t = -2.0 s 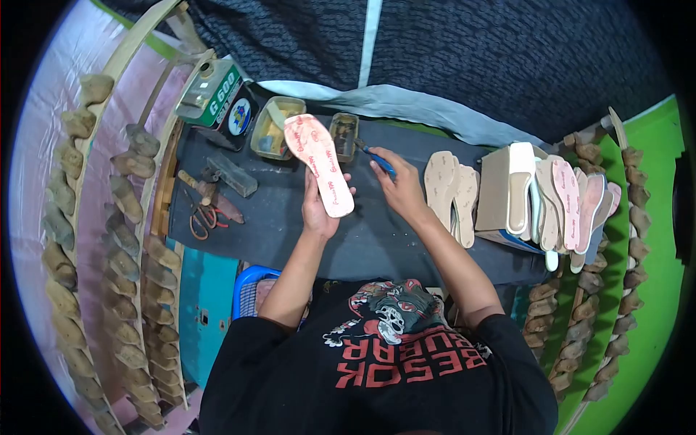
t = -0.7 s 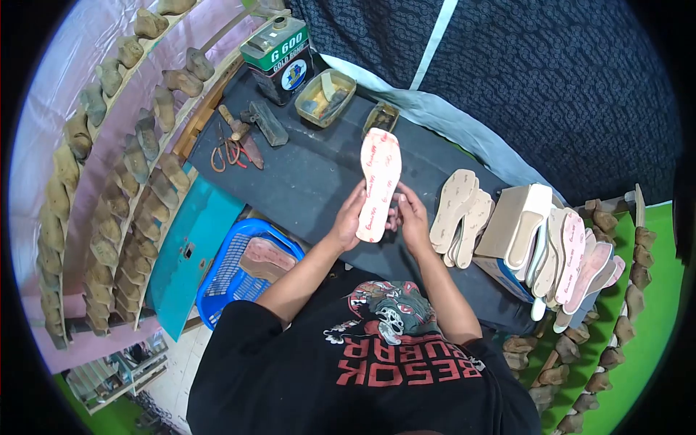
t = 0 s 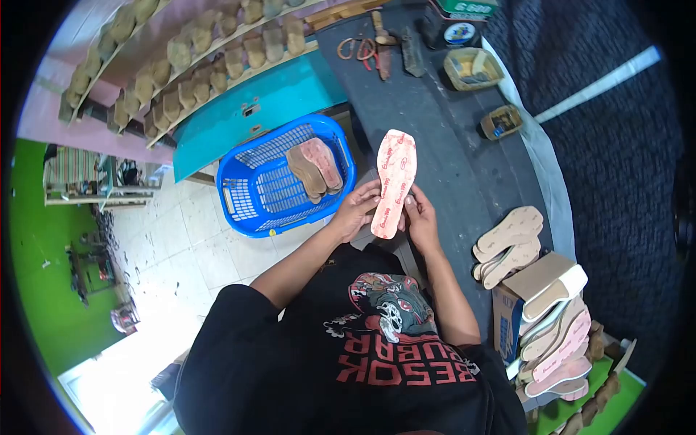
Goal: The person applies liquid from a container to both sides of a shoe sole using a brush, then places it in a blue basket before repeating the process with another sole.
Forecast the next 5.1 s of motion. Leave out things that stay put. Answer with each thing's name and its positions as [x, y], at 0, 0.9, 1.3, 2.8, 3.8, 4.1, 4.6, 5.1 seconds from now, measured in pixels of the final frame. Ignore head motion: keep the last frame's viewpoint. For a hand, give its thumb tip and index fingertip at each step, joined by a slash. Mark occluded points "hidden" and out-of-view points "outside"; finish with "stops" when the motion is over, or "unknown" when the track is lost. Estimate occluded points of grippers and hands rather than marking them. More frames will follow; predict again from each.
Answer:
pink insole with red print: [394, 183] [286, 173] [297, 179] [286, 172] stops
beige insole with white reverse side: [509, 231] [509, 231] [509, 231] [509, 231] [510, 230] [509, 229] [501, 212] [493, 204]
left hand: [380, 197]/[385, 182] [290, 187]/[288, 180] [300, 196]/[298, 188] [312, 186]/[319, 182] [500, 238]/[501, 222] [506, 236]/[501, 217] [509, 207]/[507, 213] [498, 220]/[503, 219]
right hand: [407, 196]/[403, 182] [298, 185]/[297, 180] [302, 189]/[301, 184] [327, 185]/[328, 179] [489, 253]/[511, 251] [489, 253]/[510, 247] [486, 223]/[504, 223] [498, 220]/[510, 217]

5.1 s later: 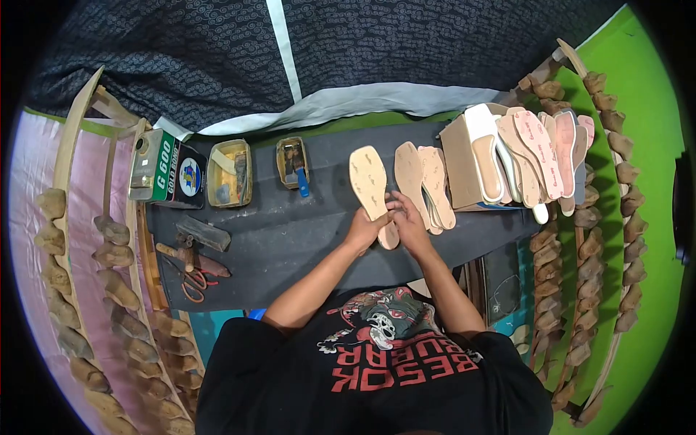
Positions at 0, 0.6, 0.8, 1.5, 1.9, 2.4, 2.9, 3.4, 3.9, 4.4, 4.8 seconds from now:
blue-handled glue brush: [301, 178] [301, 178] [301, 178] [300, 179] [310, 164] [322, 172] [326, 173] [341, 180] [376, 166] [381, 163] [389, 163]
beige insole with white reverse side: [373, 196] [375, 211] [363, 218] [316, 239] [310, 232] [313, 232] [320, 231] [331, 229] [346, 219] [353, 217] [357, 218]
left hand: [392, 214]/[392, 201] [353, 201]/[389, 214] [343, 210]/[380, 218] [290, 238]/[326, 238] [283, 229]/[318, 235] [289, 229]/[323, 233] [294, 230]/[327, 228] [304, 226]/[336, 226] [322, 214]/[357, 214] [327, 211]/[364, 213] [331, 212]/[367, 217]
right hand: [392, 212]/[392, 192] [391, 193]/[388, 177] [375, 196]/[376, 175] [299, 193]/[292, 180] [310, 173]/[308, 167] [320, 178]/[319, 169] [323, 182]/[322, 170] [336, 180]/[342, 180] [372, 171]/[374, 168] [377, 169]/[378, 164] [383, 169]/[384, 165]

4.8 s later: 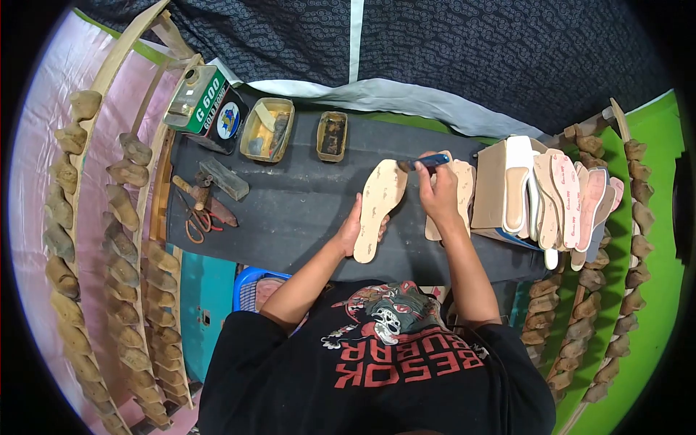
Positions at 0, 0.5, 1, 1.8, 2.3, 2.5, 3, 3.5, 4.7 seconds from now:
blue-handled glue brush: [425, 162] [416, 169] [414, 171] [405, 186] [418, 183] [392, 200] [395, 194] [402, 188] [419, 179]
left hand: [356, 192]/[388, 209] [356, 194]/[386, 214] [351, 197]/[382, 218] [349, 199]/[380, 217] [359, 201]/[388, 218] [361, 201]/[389, 217] [365, 200]/[391, 216] [371, 195]/[394, 210] [366, 185]/[393, 201]
right hand: [419, 165]/[421, 162] [409, 171]/[414, 168] [406, 173]/[411, 170] [396, 185]/[399, 181] [411, 182]/[414, 178] [388, 200]/[391, 194] [390, 195]/[394, 187] [395, 190]/[398, 183] [409, 178]/[412, 173]

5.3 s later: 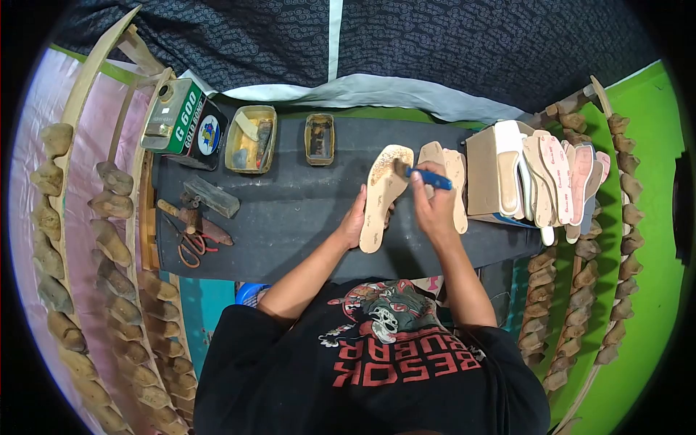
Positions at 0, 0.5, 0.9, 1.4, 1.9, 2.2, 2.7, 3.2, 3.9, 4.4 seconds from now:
blue-handled glue brush: [423, 175] [435, 178] [437, 177] [426, 179] [432, 181] [422, 193] [441, 186] [456, 188] [425, 217] [440, 214]
beige insole with white reverse side: [381, 196] [381, 194] [381, 196] [380, 198] [381, 197] [383, 194] [395, 197] [405, 202] [393, 213] [394, 205]
left hand: [360, 183]/[391, 197] [360, 181]/[391, 194] [360, 185]/[391, 198] [361, 186]/[390, 200] [361, 184]/[391, 201] [362, 183]/[393, 199] [377, 188]/[406, 197] [388, 195]/[416, 201] [375, 203]/[402, 209] [374, 197]/[402, 202]
right hand: [416, 174]/[419, 170] [427, 176]/[431, 172] [431, 175]/[434, 171] [420, 186]/[422, 175] [427, 187]/[429, 176] [416, 197]/[418, 188] [438, 189]/[438, 184] [452, 192]/[450, 187] [422, 219]/[422, 214] [435, 218]/[436, 212]

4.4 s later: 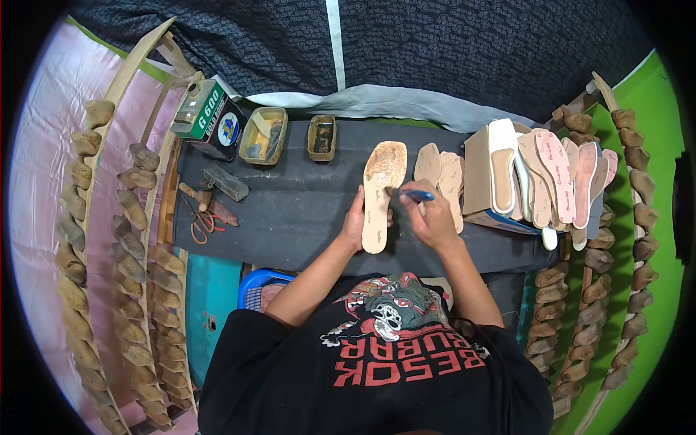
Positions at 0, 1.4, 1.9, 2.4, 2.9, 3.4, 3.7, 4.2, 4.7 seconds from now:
blue-handled glue brush: [410, 194] [328, 134] [353, 132] [377, 183] [394, 170] [389, 166] [389, 171] [388, 169] [382, 162]
beige insole with white reverse side: [380, 194] [320, 220] [332, 204] [363, 194] [377, 195] [370, 198] [372, 196] [373, 191] [371, 188]
left hand: [360, 185]/[388, 192] [301, 219]/[324, 214] [313, 197]/[339, 196] [346, 185]/[371, 189] [360, 185]/[385, 195] [356, 192]/[374, 196] [357, 188]/[377, 195] [357, 185]/[378, 189] [353, 184]/[377, 187]
right hand: [405, 197]/[406, 191] [325, 136]/[330, 134] [347, 135]/[345, 136] [377, 186]/[377, 185] [390, 174]/[390, 172] [386, 172]/[385, 170] [385, 176]/[387, 175] [386, 175]/[386, 171] [380, 167]/[380, 165]

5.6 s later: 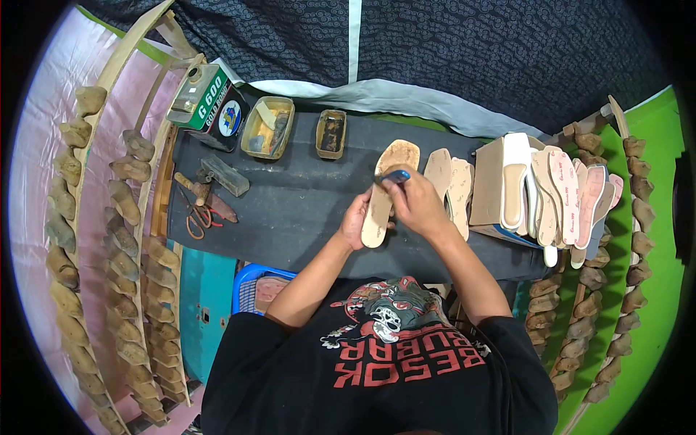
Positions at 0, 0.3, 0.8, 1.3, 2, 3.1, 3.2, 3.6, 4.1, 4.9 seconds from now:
blue-handled glue brush: [393, 177] [398, 165] [398, 182] [407, 190] [416, 179] [397, 192] [406, 186] [414, 167] [361, 131] [360, 119]
beige insole with white reverse side: [385, 191] [385, 191] [385, 185] [387, 181] [389, 183] [388, 188] [388, 186] [385, 193] [358, 200] [334, 201]
left hand: [369, 189]/[388, 189] [368, 190]/[385, 178] [369, 182]/[380, 169] [369, 179]/[378, 164] [372, 185]/[383, 169] [373, 187]/[384, 171] [373, 187]/[384, 170] [370, 193]/[380, 180] [343, 203]/[353, 192] [320, 206]/[334, 198]
right hand: [390, 184]/[390, 175] [396, 173]/[397, 167] [395, 188]/[398, 183] [405, 193]/[406, 192] [412, 186]/[416, 181] [394, 197]/[394, 191] [401, 192]/[402, 186] [410, 170]/[410, 164] [355, 135]/[356, 130] [353, 123]/[354, 124]

